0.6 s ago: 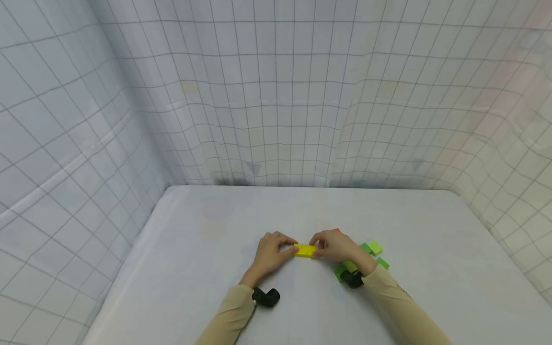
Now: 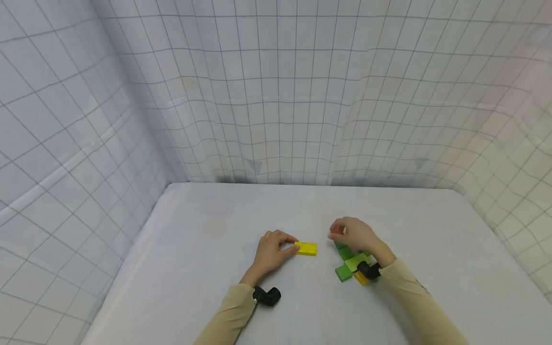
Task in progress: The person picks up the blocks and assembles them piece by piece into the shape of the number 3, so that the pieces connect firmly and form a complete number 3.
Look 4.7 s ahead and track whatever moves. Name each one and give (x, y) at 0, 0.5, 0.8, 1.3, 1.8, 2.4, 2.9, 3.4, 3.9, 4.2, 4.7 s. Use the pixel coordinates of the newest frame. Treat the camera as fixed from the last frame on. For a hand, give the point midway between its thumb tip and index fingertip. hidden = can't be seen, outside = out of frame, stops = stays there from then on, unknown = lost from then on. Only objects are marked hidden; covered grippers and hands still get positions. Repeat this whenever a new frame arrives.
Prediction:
red-orange square block: (336, 231) (336, 232) (333, 233) (328, 237) (326, 241) (323, 247) stops
right hand: (320, 236) (329, 236) (327, 237) (322, 239) (320, 243) (317, 248) (316, 249) (316, 249) (316, 249) (315, 247) (332, 233)

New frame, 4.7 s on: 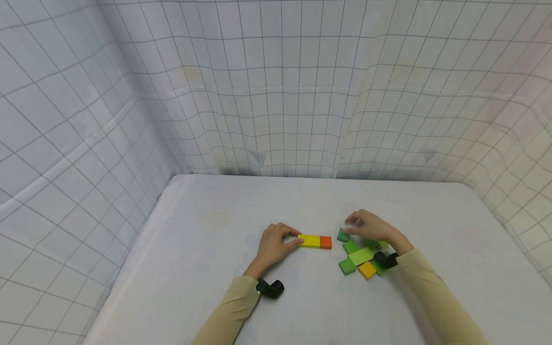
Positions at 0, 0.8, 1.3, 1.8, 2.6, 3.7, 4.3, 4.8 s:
dark green square block: (343, 235) (341, 229) (332, 226) (330, 228) stops
right hand: (336, 227) (335, 229) (325, 225) (322, 226) (322, 229) (322, 231) (337, 227) (345, 247)

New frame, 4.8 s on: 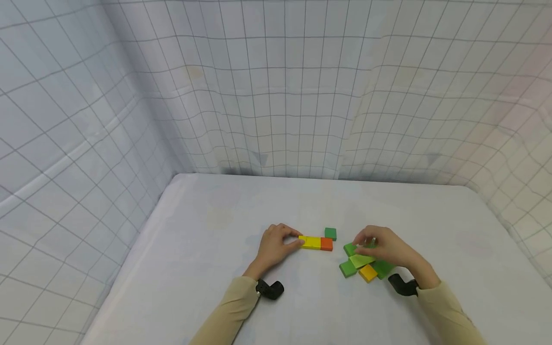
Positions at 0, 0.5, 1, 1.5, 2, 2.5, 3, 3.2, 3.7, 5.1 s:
green square block: (348, 268) (348, 268) (343, 268) (339, 265) (334, 259) stops
green square block: (350, 249) (350, 249) (350, 249) (350, 249) (350, 249) (350, 249) (350, 249) (350, 249) (350, 249) (354, 263)
light green rectangular block: (361, 260) (361, 260) (361, 260) (361, 260) (361, 260) (361, 260) (361, 260) (361, 260) (361, 260) (364, 277)
golden yellow square block: (368, 273) (368, 273) (368, 273) (368, 273) (368, 273) (368, 273) (368, 273) (368, 273) (368, 273) (377, 284)
right hand: (346, 249) (341, 273) (336, 270) (332, 266) (328, 261) (327, 260) (327, 259) (328, 257) (345, 245) (347, 268)

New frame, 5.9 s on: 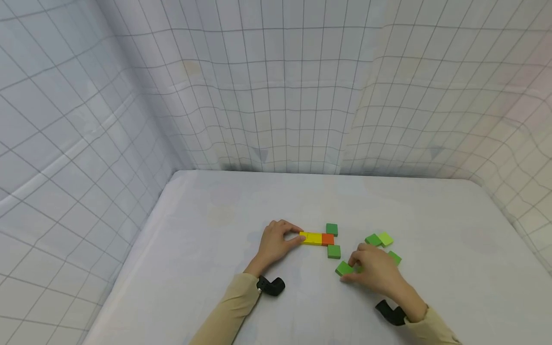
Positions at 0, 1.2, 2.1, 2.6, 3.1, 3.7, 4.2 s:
light green rectangular block: hidden hidden (369, 267) (368, 268) (365, 270) (363, 284) (356, 291)
right hand: (337, 275) (330, 271) (358, 253) (359, 261) (353, 264) (352, 279) (349, 288)

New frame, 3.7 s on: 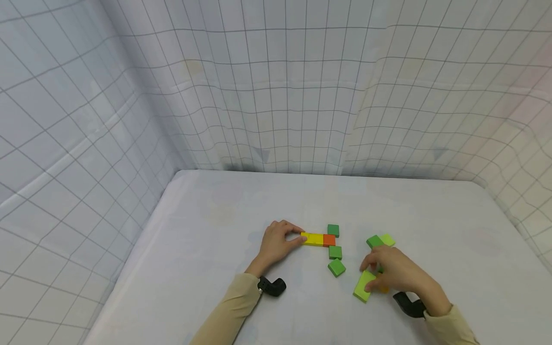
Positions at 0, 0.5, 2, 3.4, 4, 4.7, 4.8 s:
light green rectangular block: (365, 286) (358, 292) (309, 279) (314, 270) stops
right hand: (353, 280) (350, 289) (308, 281) (314, 275) stops

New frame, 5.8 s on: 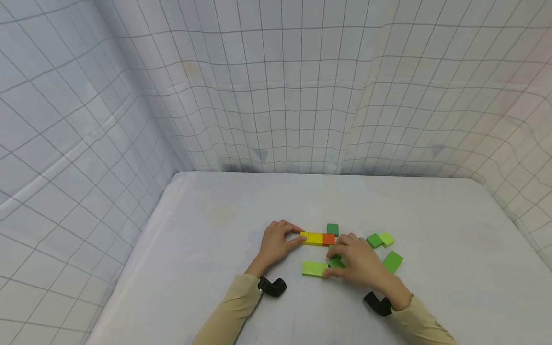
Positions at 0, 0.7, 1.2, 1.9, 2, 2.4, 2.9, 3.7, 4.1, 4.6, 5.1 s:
green square block: (374, 241) (374, 241) (374, 242) (372, 245) (371, 247) (368, 257) (368, 264) (346, 296) (327, 298) (309, 295) (302, 290)
right hand: (318, 267) (367, 239) (367, 238) (364, 245) (363, 247) (358, 257) (359, 267) (337, 299) (318, 301) (301, 297) (295, 292)

